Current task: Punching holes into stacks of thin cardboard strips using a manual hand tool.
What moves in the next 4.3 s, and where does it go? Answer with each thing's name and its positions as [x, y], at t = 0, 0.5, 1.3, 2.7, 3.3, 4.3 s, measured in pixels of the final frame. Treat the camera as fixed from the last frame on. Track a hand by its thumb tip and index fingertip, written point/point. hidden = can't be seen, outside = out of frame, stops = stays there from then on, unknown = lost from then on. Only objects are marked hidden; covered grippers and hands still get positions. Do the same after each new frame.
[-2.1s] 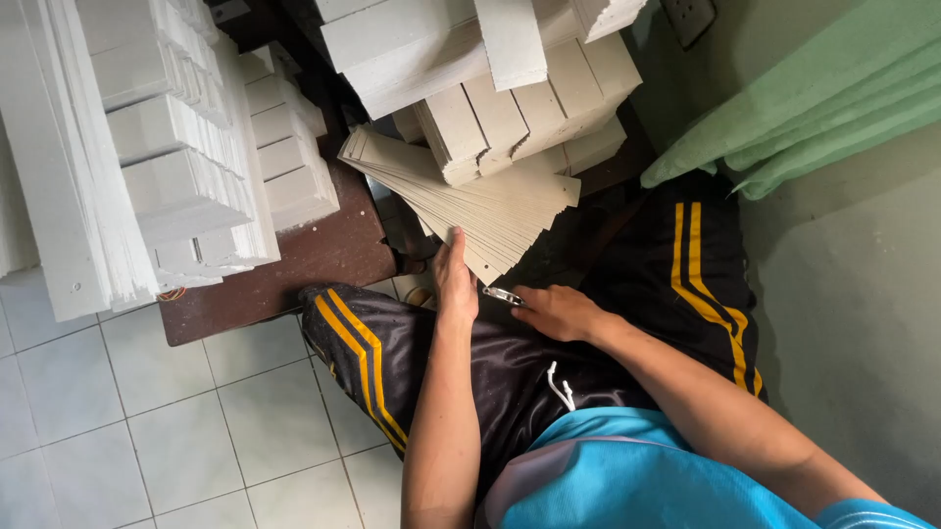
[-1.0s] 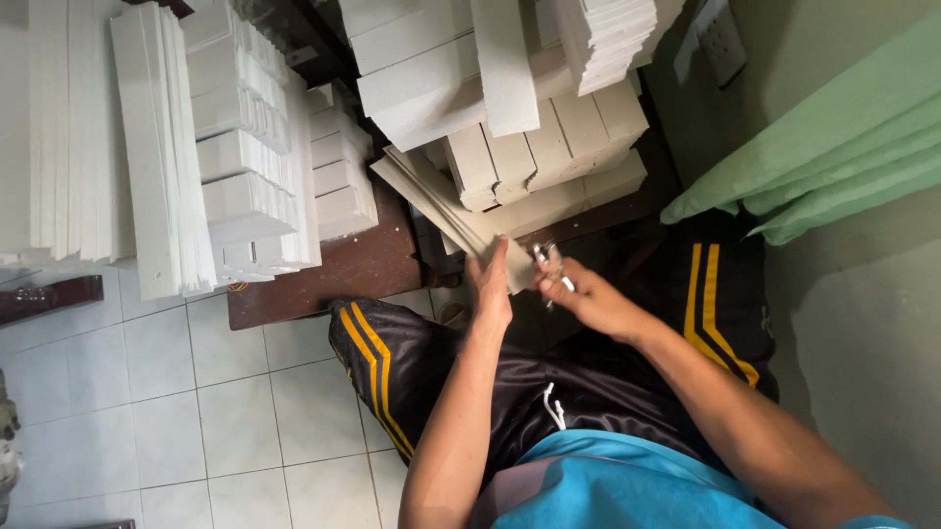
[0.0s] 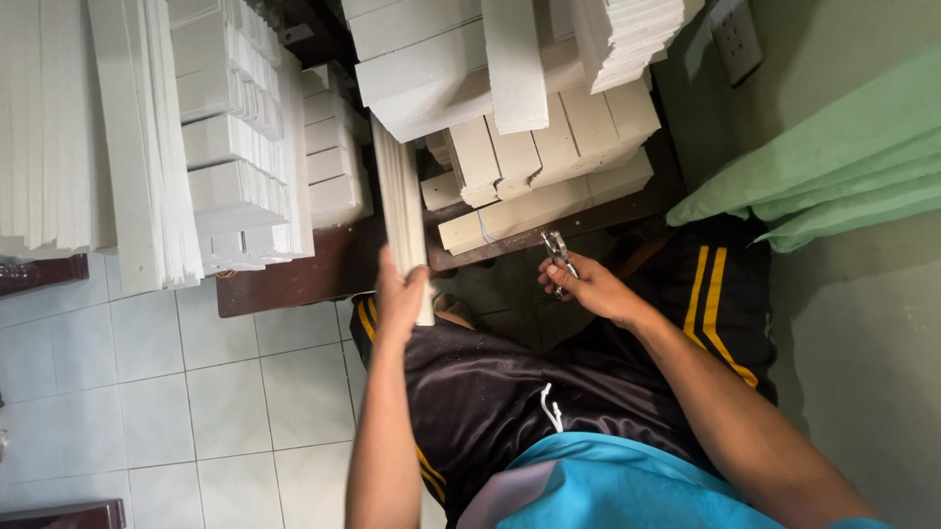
bundle of cardboard strips: [401, 213] [398, 201] [394, 201] [28, 53] [126, 109] [130, 138]
bundle of cardboard strips: [515, 51] [515, 51] [515, 51] [515, 51] [515, 51] outside
left hand: [422, 268]/[397, 241] [396, 253]/[378, 231] [397, 233]/[372, 207] [103, 163]/[54, 146] [144, 163]/[125, 172] [488, 108]/[462, 81]

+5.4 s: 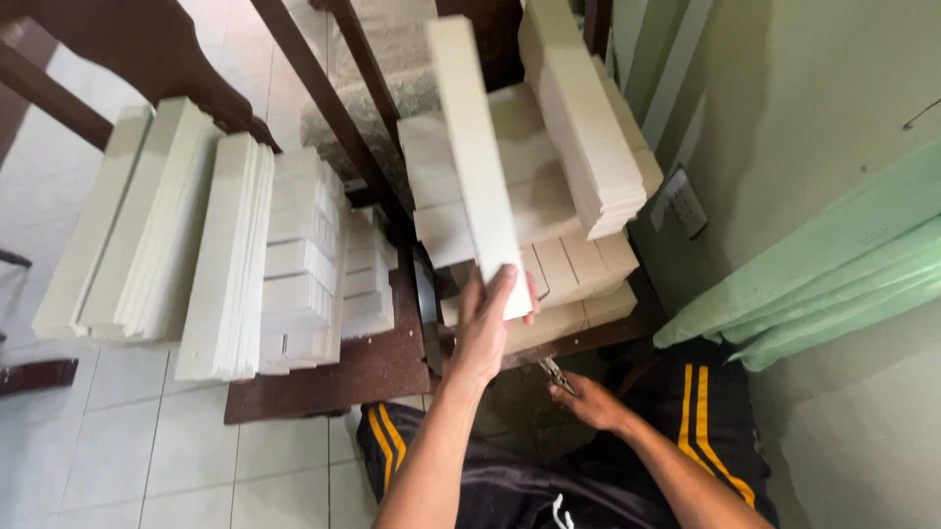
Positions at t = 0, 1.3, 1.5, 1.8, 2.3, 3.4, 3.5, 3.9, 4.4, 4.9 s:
metal hole punch: [556, 376] [555, 383] [554, 383] [557, 383] [584, 387] [596, 398] [596, 398] [589, 399] [567, 392] [557, 392]
bundle of cardboard strips: [479, 169] [471, 342] [474, 343] [477, 344] [486, 333] stops
left hand: [512, 271]/[522, 255] [503, 385]/[503, 384] [510, 384]/[507, 382] [501, 378]/[512, 374] [513, 354]/[530, 351] [520, 362]/[527, 355] [521, 362]/[527, 356] [523, 361]/[520, 356] stops
right hand: [551, 389]/[554, 395] [545, 395]/[555, 401] [545, 395]/[556, 401] [549, 396]/[559, 401] [571, 392]/[569, 409] [585, 408]/[589, 414] [586, 408]/[590, 414] [581, 412]/[590, 418] [567, 407]/[579, 417] [553, 410]/[561, 411]

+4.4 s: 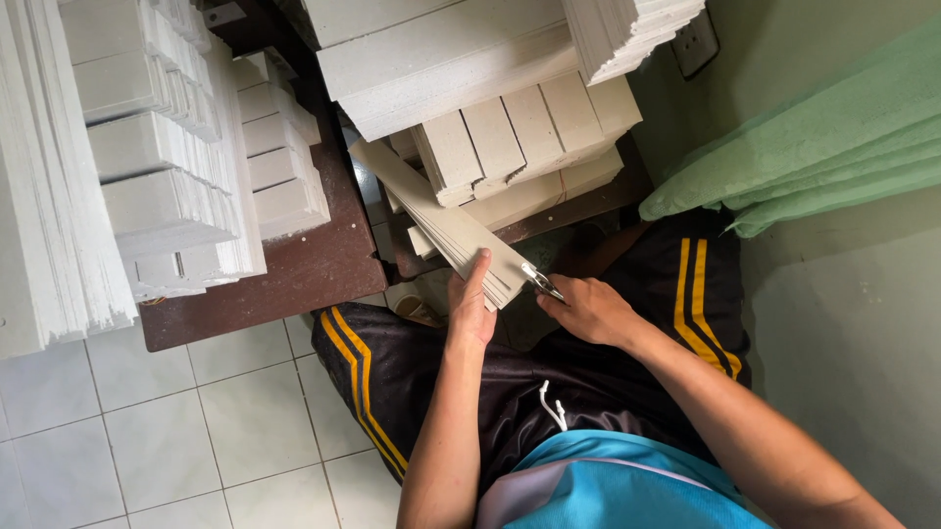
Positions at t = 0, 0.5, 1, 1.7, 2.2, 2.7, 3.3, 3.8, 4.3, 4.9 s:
metal hole punch: [541, 282] [529, 283] [534, 270] [548, 279] [541, 278] [539, 281] [524, 282] [526, 277] [531, 277] [519, 287]
right hand: [542, 299]/[555, 307] [526, 304]/[534, 303] [541, 294]/[547, 280] [550, 297]/[559, 299] [545, 295]/[557, 302] [542, 301]/[552, 311] [525, 299]/[541, 308] [526, 301]/[527, 294] [536, 296]/[543, 289] [520, 308]/[531, 318]

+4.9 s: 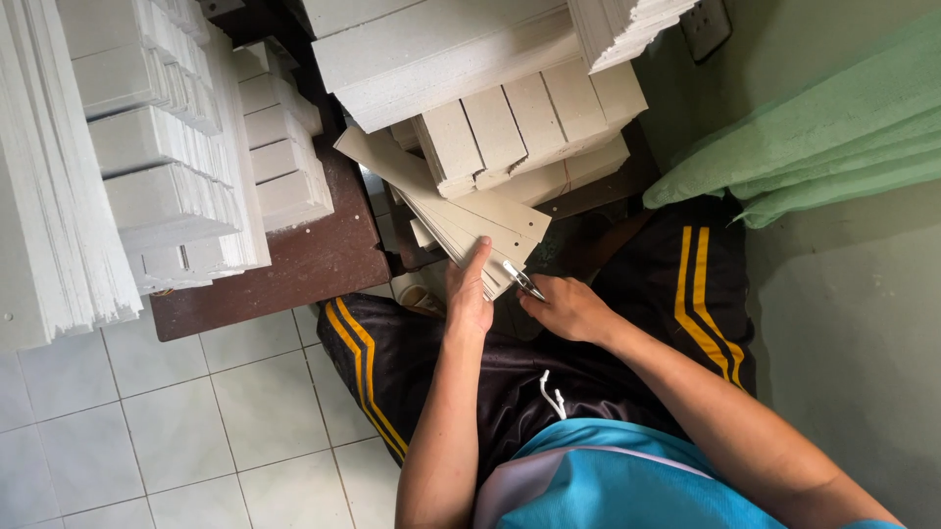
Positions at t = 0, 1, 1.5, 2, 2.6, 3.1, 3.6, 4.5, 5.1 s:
metal hole punch: [522, 279] [537, 267] [546, 274] [541, 277] [526, 280] [522, 274] [528, 266] [516, 282] [523, 277]
left hand: [492, 241]/[472, 238] [485, 236]/[476, 234] [473, 243]/[473, 234] [480, 241]/[473, 237] stops
right hand: [524, 300]/[534, 310] [540, 287]/[548, 292] [546, 290]/[557, 297] [542, 295]/[555, 302] [526, 298]/[538, 308] [515, 295]/[524, 296] [531, 287]/[544, 278] [514, 305]/[522, 315] [521, 300]/[522, 297]

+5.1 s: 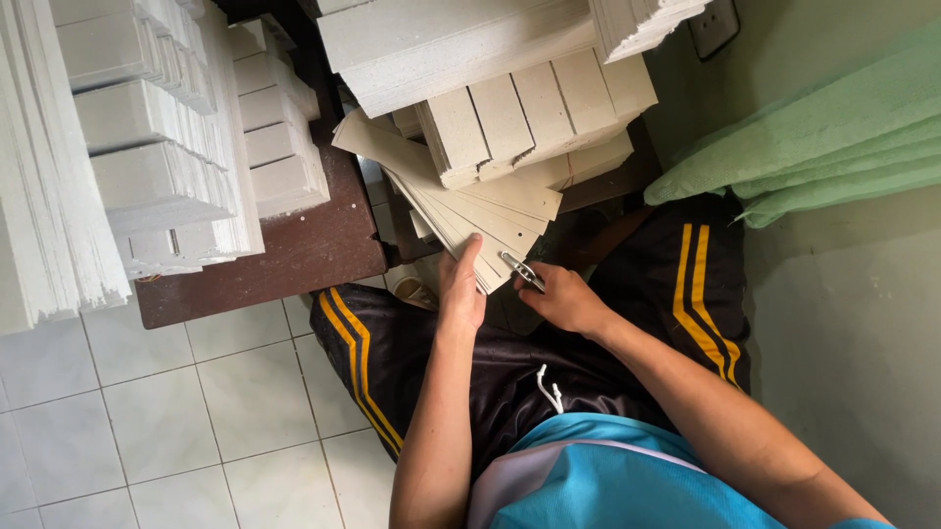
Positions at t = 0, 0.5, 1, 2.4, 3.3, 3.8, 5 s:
left hand: [484, 236]/[475, 231] [466, 223]/[467, 221] [477, 238]/[470, 230] [484, 234]/[472, 230] [477, 237]/[467, 232] [478, 237]/[469, 234] [469, 236]/[463, 229]
right hand: [520, 294]/[521, 290] [535, 284]/[539, 289] [533, 287]/[546, 296] [528, 284]/[537, 286] [524, 292]/[538, 302] [510, 297]/[522, 295] [535, 290]/[548, 292]

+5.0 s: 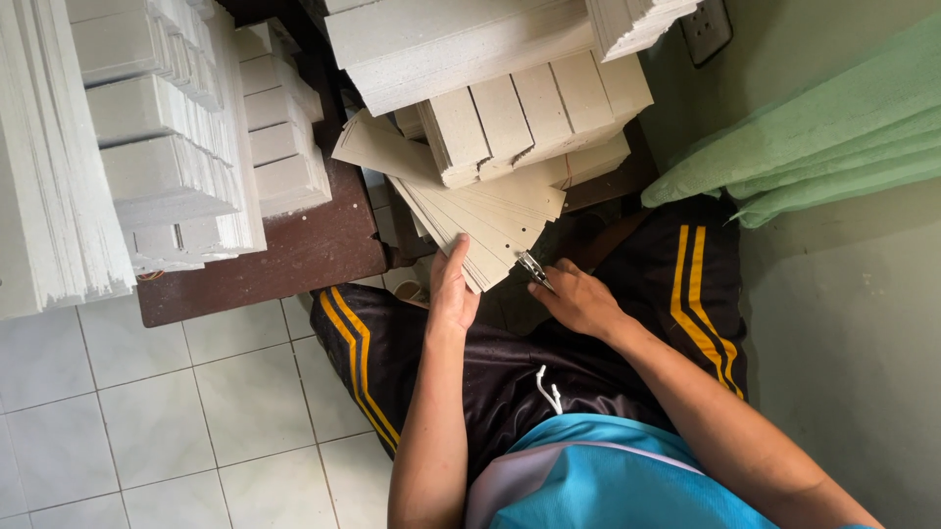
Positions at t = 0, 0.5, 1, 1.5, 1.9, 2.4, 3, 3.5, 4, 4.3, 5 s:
metal hole punch: [534, 269] [519, 274] [515, 273] [521, 263] [522, 276] [511, 277] [511, 277] [512, 276] [518, 265] [526, 269] [525, 278]
right hand: [534, 289]/[548, 292] [517, 293]/[525, 307] [507, 298]/[516, 294] [528, 282]/[541, 273] [521, 290]/[534, 285] [508, 299]/[516, 312] [512, 298]/[518, 310] [509, 300]/[510, 296] [525, 286]/[539, 283] [529, 287]/[535, 290] [517, 295]/[530, 305]

